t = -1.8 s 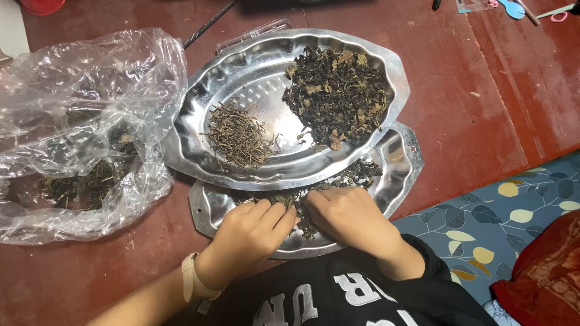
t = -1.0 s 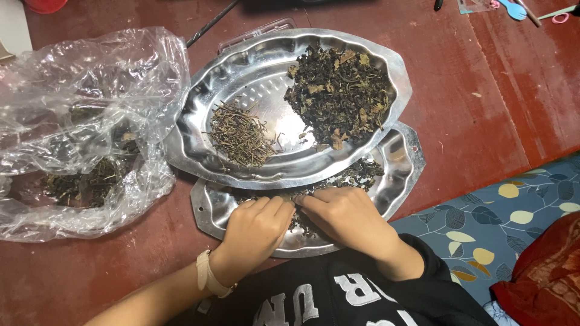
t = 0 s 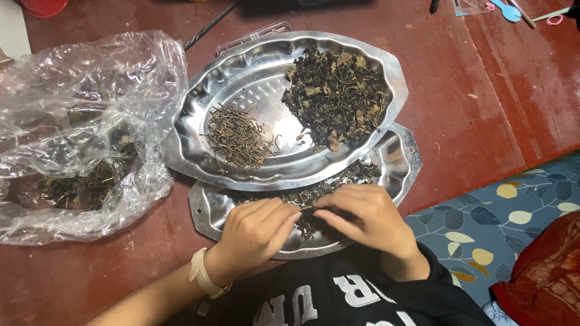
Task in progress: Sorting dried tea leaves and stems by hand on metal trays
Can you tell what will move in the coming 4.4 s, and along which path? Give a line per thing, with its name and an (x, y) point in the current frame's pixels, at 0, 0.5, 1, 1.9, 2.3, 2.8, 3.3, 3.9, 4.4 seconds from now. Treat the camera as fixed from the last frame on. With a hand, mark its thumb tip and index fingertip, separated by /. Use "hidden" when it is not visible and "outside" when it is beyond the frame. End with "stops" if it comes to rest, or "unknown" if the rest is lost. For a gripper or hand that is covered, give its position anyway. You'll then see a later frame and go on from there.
small dark tea sprig: hidden hidden hidden (304, 208) (303, 216) (349, 143) hidden hidden hidden
thin dried tea stem with leaf: (307, 208) (345, 149) hidden hidden hidden hidden hidden hidden hidden
left hand: (294, 211)/(294, 214) (290, 205)/(286, 198) (288, 207)/(290, 204) (296, 213)/(301, 212) (297, 215)/(303, 213) (299, 220)/(301, 213) (299, 220)/(298, 208) (289, 211)/(289, 215) (278, 204)/(290, 205)
right hand: (316, 215)/(316, 207) (346, 153)/(350, 144) (316, 205)/(315, 202) (317, 214)/(316, 213) (306, 222)/(307, 223) (354, 146)/(355, 137) (353, 208)/(351, 196) (309, 209)/(307, 205) (305, 215)/(314, 216)

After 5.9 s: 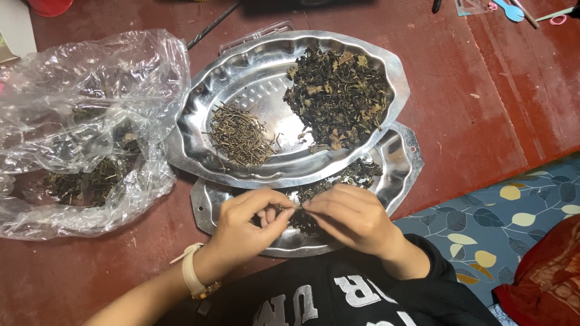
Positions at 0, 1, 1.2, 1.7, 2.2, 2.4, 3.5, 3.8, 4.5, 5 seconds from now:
left hand: (290, 208)/(291, 208) (284, 213)/(283, 212) (288, 213)/(283, 205) (276, 210)/(285, 210) (279, 214)/(285, 211) (287, 230)/(290, 216) (284, 231)/(284, 217) (251, 199)/(249, 191) (234, 48)/(235, 46) (237, 47)/(229, 64)
right hand: (310, 213)/(307, 207) (331, 200)/(329, 184) (312, 200)/(313, 190) (318, 210)/(316, 201) (330, 203)/(325, 200) (320, 213)/(315, 208) (288, 233)/(286, 224) (341, 178)/(345, 170) (357, 28)/(347, 21) (296, 24)/(289, 18)

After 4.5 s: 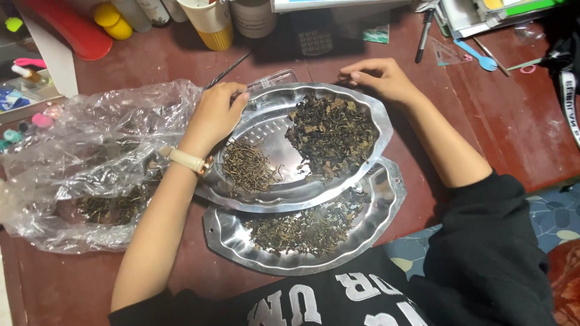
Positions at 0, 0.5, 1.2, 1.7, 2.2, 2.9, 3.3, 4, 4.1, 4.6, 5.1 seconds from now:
oval steel tray with separate piles of leaves and stems: (288, 147) (290, 144) (289, 144) (288, 145) (287, 142) (283, 138) stops
left hand: (246, 94)/(247, 91) (249, 93)/(241, 107) (242, 96)/(245, 102) (242, 97)/(246, 102) (240, 91)/(242, 96) (241, 81)/(237, 96) (227, 77)/(228, 79) (305, 252)/(298, 232) (302, 246)/(295, 230) (280, 227)/(289, 225) (282, 229)/(288, 229)
right hand: (350, 77)/(342, 70) (299, 73)/(293, 67) (292, 92)/(278, 75) (302, 92)/(294, 83) (318, 79)/(316, 93) (365, 62)/(338, 82) (394, 55)/(365, 64) (328, 213)/(333, 189) (323, 215)/(327, 202) (329, 219)/(323, 205) (336, 221)/(332, 209)

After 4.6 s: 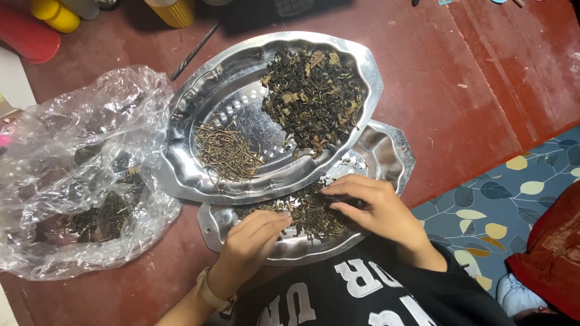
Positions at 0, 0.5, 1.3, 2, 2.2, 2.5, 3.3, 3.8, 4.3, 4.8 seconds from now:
left hand: (279, 225)/(289, 222) (281, 226)/(287, 226) (287, 229)/(286, 230) (281, 233)/(277, 220) (284, 237)/(280, 225) (286, 240)/(283, 228) (284, 241)/(284, 233) (278, 238)/(261, 213) (287, 220)/(291, 215) (293, 232)/(292, 226)
right hand: (332, 208)/(323, 193) (340, 209)/(333, 196) (318, 218)/(309, 203) (294, 246)/(289, 242) (301, 233)/(298, 226) (300, 243)/(293, 234) (337, 137)/(327, 117) (339, 216)/(335, 191) (323, 208)/(323, 202) (310, 235)/(308, 224)

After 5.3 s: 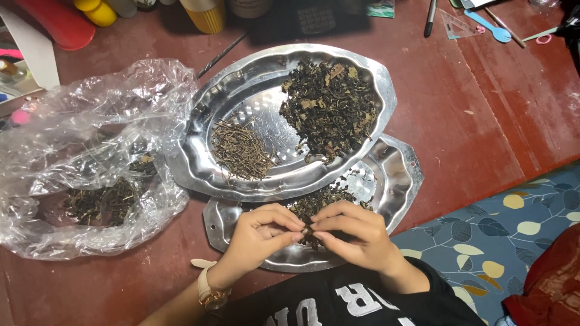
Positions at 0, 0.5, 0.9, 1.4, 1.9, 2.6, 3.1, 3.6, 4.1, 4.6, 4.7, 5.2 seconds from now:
small dark tea sprig: (307, 232) (307, 230) (306, 233) (354, 133) hidden hidden hidden hidden hidden hidden hidden hidden
curled dark tea leaf: hidden hidden hidden hidden hidden hidden hidden (331, 218) (335, 219) (368, 111) hidden hidden
left hand: (301, 237)/(301, 231) (300, 235)/(297, 227) (303, 239)/(298, 230) (303, 234)/(302, 233) (301, 232)/(301, 229) (295, 224)/(295, 219) (294, 221)/(293, 216) stops
right hand: (316, 234)/(315, 228) (319, 234)/(311, 225) (314, 238)/(307, 229) (357, 140)/(354, 129) (356, 204)/(352, 193) (318, 218)/(317, 210) (334, 212)/(324, 198) (336, 215)/(334, 218) (340, 223)/(338, 216) (369, 111)/(372, 108) (364, 121)/(365, 103) (334, 216)/(330, 199)

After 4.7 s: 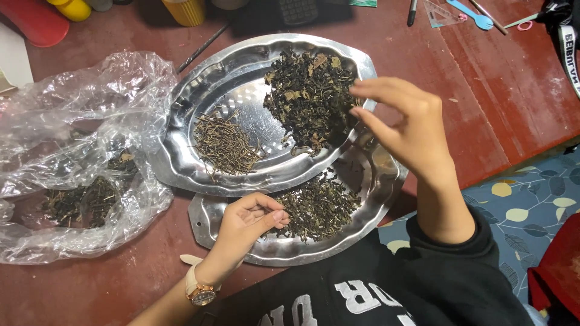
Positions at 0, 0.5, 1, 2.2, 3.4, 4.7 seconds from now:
right hand: (352, 111)/(352, 92) (325, 208)/(320, 192) (304, 212)/(308, 206) (306, 217)/(292, 204) (333, 189)/(329, 189) (365, 123)/(360, 110)

